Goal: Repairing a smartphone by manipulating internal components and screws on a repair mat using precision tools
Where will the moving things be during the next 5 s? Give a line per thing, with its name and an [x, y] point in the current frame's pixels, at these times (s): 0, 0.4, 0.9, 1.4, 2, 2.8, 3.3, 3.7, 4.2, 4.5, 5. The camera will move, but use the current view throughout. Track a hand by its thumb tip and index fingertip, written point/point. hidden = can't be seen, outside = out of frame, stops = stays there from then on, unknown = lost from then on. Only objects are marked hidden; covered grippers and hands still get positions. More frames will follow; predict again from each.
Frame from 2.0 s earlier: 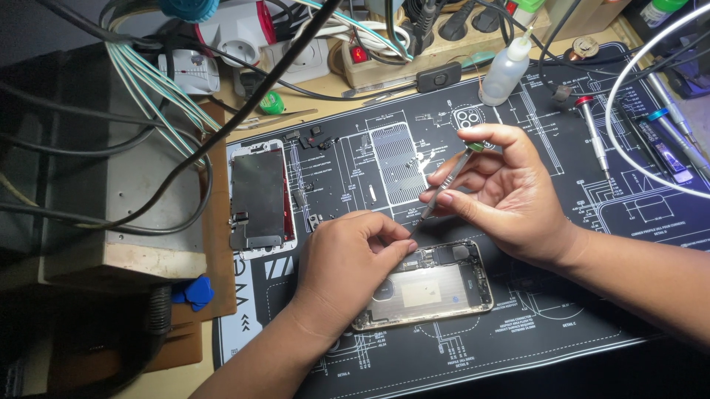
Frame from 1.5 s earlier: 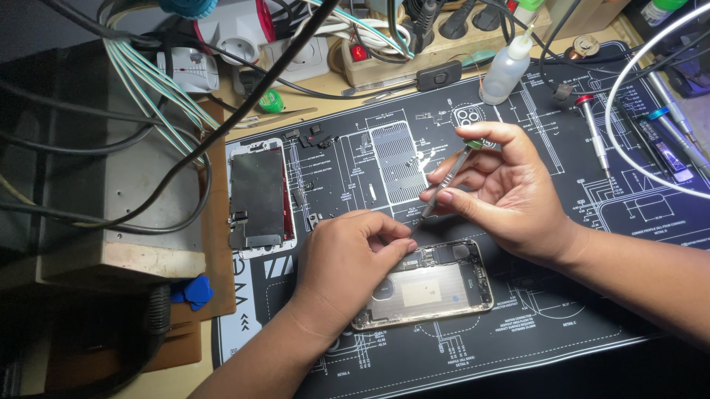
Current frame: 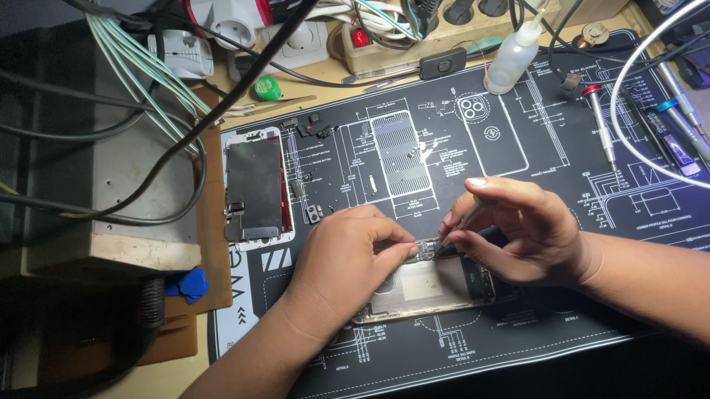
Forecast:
green-capped screwdriver: [461, 225] [456, 241] [450, 252] [451, 256] [451, 252] [448, 256] [451, 248] [446, 258] [448, 255] [449, 249] [461, 229]
left hand: [413, 247]/[413, 246] [413, 247]/[411, 245] [410, 248]/[411, 245] [409, 248]/[409, 246] [392, 247]/[394, 242] [382, 248]/[384, 246] [384, 252]/[384, 248] [387, 257]/[388, 249] [390, 267]/[389, 250] stops
right hand: [458, 242]/[472, 183] [454, 252]/[471, 222] [461, 261]/[461, 243] [455, 263]/[459, 256] [455, 257]/[460, 246] [453, 262]/[456, 250] [451, 255]/[460, 233] [450, 264]/[449, 251] [456, 263]/[458, 248] [458, 259]/[464, 232] [448, 244]/[466, 197]

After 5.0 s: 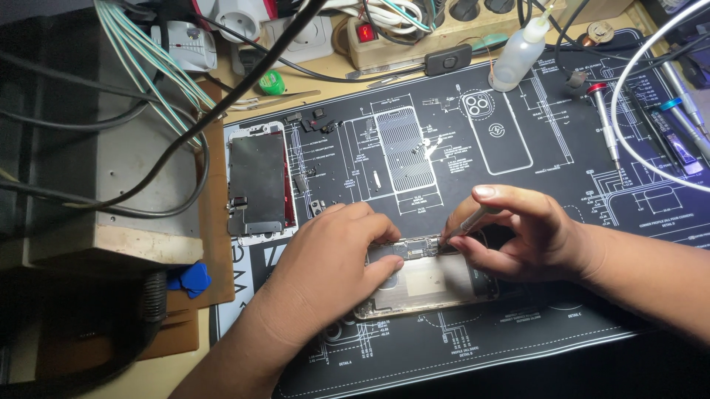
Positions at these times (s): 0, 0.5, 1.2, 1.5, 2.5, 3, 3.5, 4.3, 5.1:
green-capped screwdriver: [466, 224] [475, 177] [452, 212] [437, 228] [413, 257] [406, 259] [415, 251] [411, 259] [415, 257]
left hand: [392, 260]/[392, 242] [398, 262]/[394, 243] [397, 259]/[392, 248] [396, 258]/[393, 247] [397, 259]/[393, 248] [396, 256]/[393, 248] [395, 258]/[393, 249] [392, 244]/[396, 240] [391, 247]/[393, 244]
right hand: [452, 240]/[472, 192] [467, 203]/[489, 118] [444, 234]/[480, 174] [438, 247]/[452, 202] [424, 273]/[422, 255] [436, 275]/[419, 255] [433, 262]/[428, 236] [427, 265]/[418, 251] [426, 263]/[423, 248]

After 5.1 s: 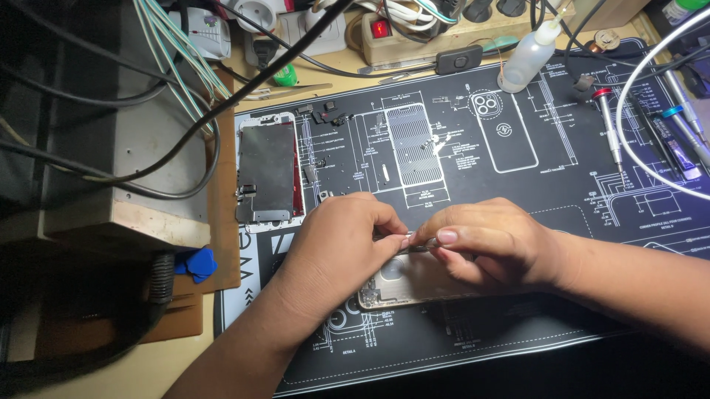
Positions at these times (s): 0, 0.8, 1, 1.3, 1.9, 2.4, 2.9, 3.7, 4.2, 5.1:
green-capped screwdriver: [427, 245] [430, 238] [430, 240] [436, 232] [439, 233] [454, 212] [444, 227] [466, 209] [457, 205] [495, 190]
left hand: [399, 239]/[401, 237] [399, 242]/[401, 238] [393, 234]/[399, 234] [366, 249]/[366, 237] [352, 237]/[358, 243] [383, 235]/[382, 225] [401, 255]/[395, 241] [399, 260]/[385, 246] [374, 224]/[389, 217] [394, 243]/[389, 229]
right hand: [436, 252]/[437, 234] [430, 248]/[434, 225] [438, 248]/[439, 228] [439, 246]/[449, 214] [443, 249]/[460, 217] [447, 235]/[477, 178] [444, 245]/[463, 200] [458, 230]/[505, 183] [444, 220]/[435, 209] [512, 210]/[482, 169]

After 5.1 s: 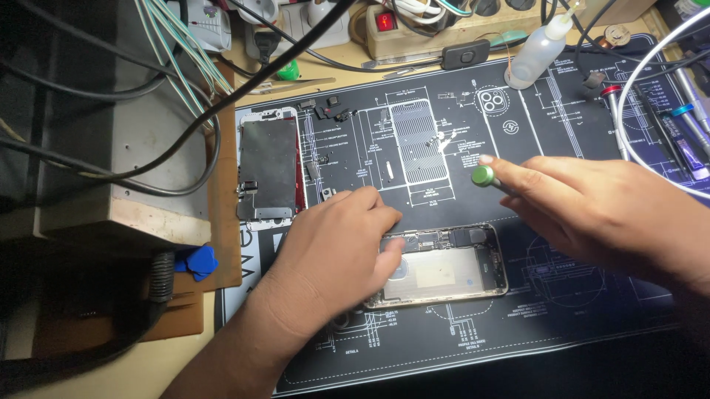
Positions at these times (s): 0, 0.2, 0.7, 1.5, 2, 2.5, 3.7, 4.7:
opened gold smartphone chassis: [434, 266] [433, 265] [449, 267] [442, 256] [440, 269] [427, 267] [417, 244] [416, 237]
green-capped screwdriver: [503, 188] [514, 196] [513, 202] [524, 206] stops
red-capped screwdriver: [619, 127] [619, 127] [619, 127] [619, 127] [619, 127] [619, 127] [619, 127] [597, 136]
black precision tweezers: [662, 133] [662, 133] [662, 133] [662, 133] [662, 133] hidden hidden [606, 166]
left hand: [398, 241]/[392, 227] [407, 259]/[391, 238] [422, 254]/[422, 236] [438, 234]/[413, 165] [437, 240]/[424, 178] [424, 243]/[426, 191] [420, 206]/[407, 177] [426, 210]/[403, 176]
right hand: [518, 209]/[488, 167] [530, 214]/[520, 197] [521, 215]/[504, 195] [485, 252]/[467, 250] [486, 269]/[472, 270] [608, 145]/[614, 149] [662, 157]/[685, 160] [620, 202]/[596, 189]

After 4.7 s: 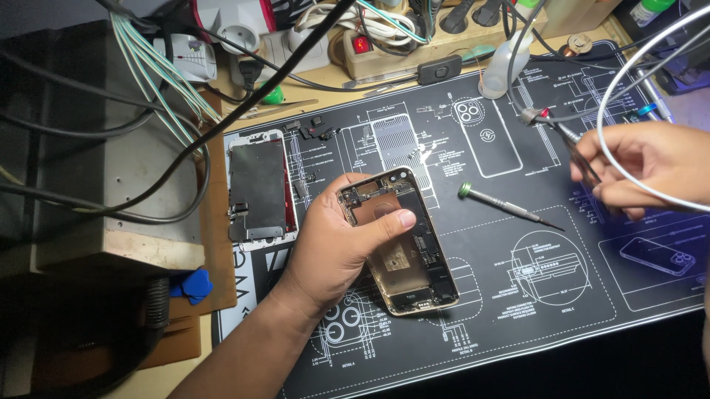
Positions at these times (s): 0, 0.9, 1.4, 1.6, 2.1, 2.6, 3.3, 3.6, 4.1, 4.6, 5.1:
opened gold smartphone chassis: [398, 243] [394, 245] [387, 252] [386, 257] [384, 256] [384, 256] [386, 254] [390, 260] [393, 263] [389, 260] [385, 255]
red-capped screwdriver: [566, 136] [567, 156] stops
black precision tweezers: [581, 164] [498, 179] [513, 220] [501, 240] [480, 261] [478, 275] [504, 258] [522, 233] [519, 237] [510, 233] [491, 214]
left hand: [409, 217]/[386, 186] [409, 213]/[382, 185] [400, 209]/[370, 173] [410, 213]/[374, 179] [407, 212]/[376, 184] [409, 214]/[377, 185] [412, 216]/[377, 181] [417, 224]/[382, 180] [421, 235]/[383, 187] [420, 229]/[383, 192] [415, 221]/[376, 194]
right hand: [598, 197]/[575, 186] [478, 180]/[473, 181] [481, 237]/[483, 221] [471, 249]/[469, 237] [469, 259]/[445, 253] [456, 263]/[444, 255] [474, 253]/[473, 246] [487, 255]/[503, 237] [484, 264]/[491, 256] [472, 258]/[479, 249] [462, 244]/[467, 233]

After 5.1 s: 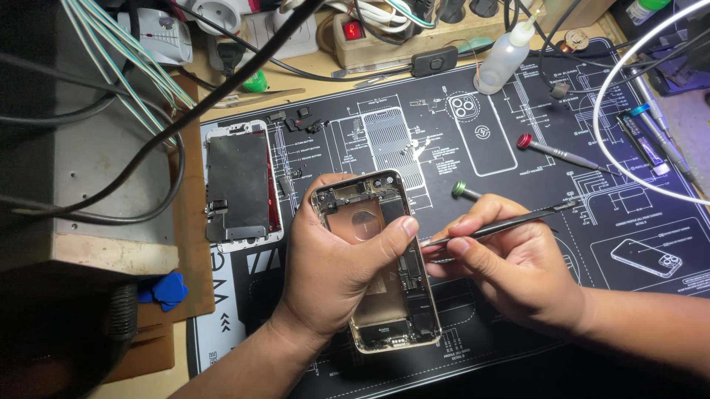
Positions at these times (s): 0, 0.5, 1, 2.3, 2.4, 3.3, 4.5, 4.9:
opened gold smartphone chassis: [377, 262] [374, 258] [374, 261] [400, 250] [399, 250] [399, 252] [396, 241] [392, 251]
black precision tweezers: [503, 225] [499, 216] [504, 219] [545, 278] [543, 279] [547, 302] [576, 338] [578, 335]
left hand: [410, 225]/[369, 195] [402, 215]/[362, 183] [405, 218]/[363, 187] [393, 220]/[366, 176] [392, 220]/[365, 177] [392, 218]/[365, 177] [398, 218]/[384, 199] [380, 219]/[380, 146]
right hand: [458, 248]/[464, 238] [457, 237]/[462, 226] [459, 241]/[466, 230] [472, 264]/[467, 242] [474, 267]/[466, 242] [469, 269]/[464, 245] [480, 278]/[452, 249] [468, 275]/[446, 257]

